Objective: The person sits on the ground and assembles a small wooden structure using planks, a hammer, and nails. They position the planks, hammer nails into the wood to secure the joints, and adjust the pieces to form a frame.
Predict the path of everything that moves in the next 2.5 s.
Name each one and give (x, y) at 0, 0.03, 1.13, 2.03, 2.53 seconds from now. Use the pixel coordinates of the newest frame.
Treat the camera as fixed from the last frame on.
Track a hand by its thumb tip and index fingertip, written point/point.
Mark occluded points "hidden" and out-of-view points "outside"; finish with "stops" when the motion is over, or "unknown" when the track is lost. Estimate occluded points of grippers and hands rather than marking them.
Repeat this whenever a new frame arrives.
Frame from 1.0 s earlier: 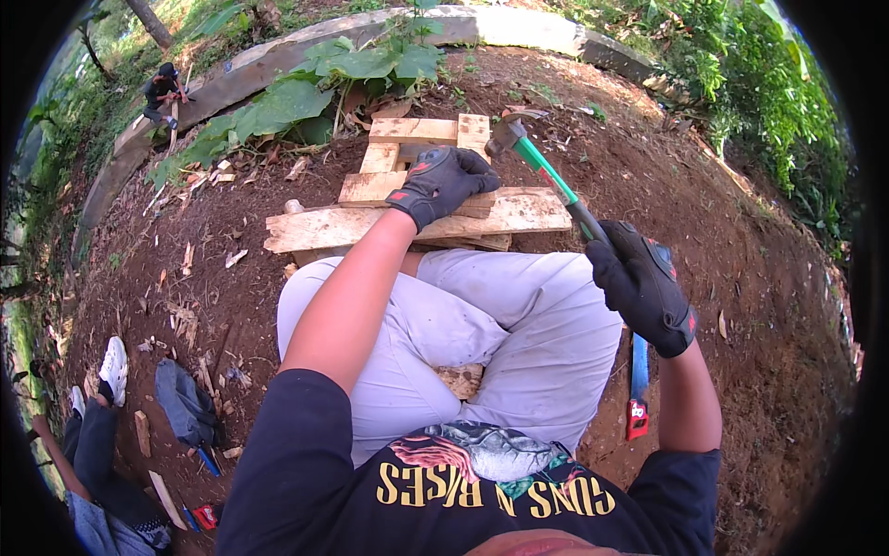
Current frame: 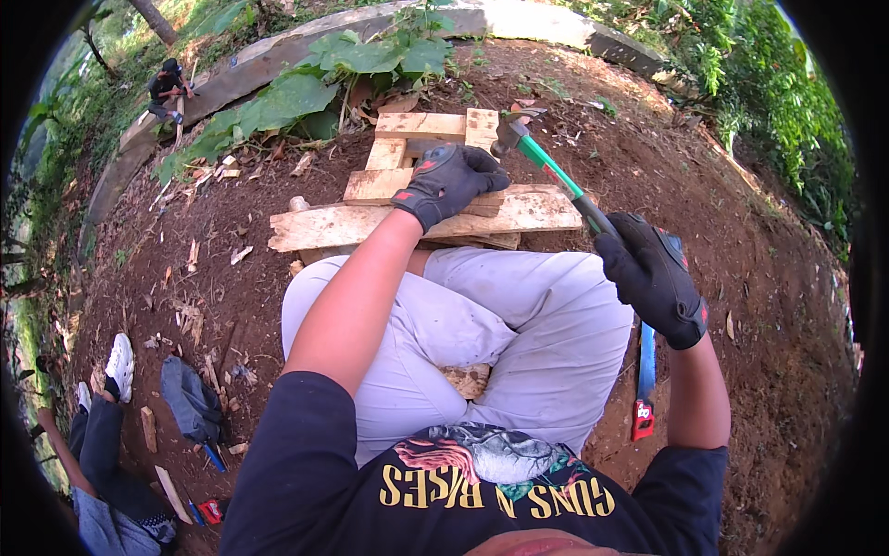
claw hammer with green and black handle: (563, 177) (563, 174) (567, 178) (601, 185) (592, 238)
left hand: (505, 183)/(496, 178) (505, 183)/(495, 177) (507, 193)/(494, 183) (491, 215)/(491, 161) (474, 218)/(476, 160)
right hand: (602, 243)/(602, 243) (601, 243)/(602, 243) (607, 244)/(607, 237) (616, 259)/(610, 267) (613, 302)/(604, 309)

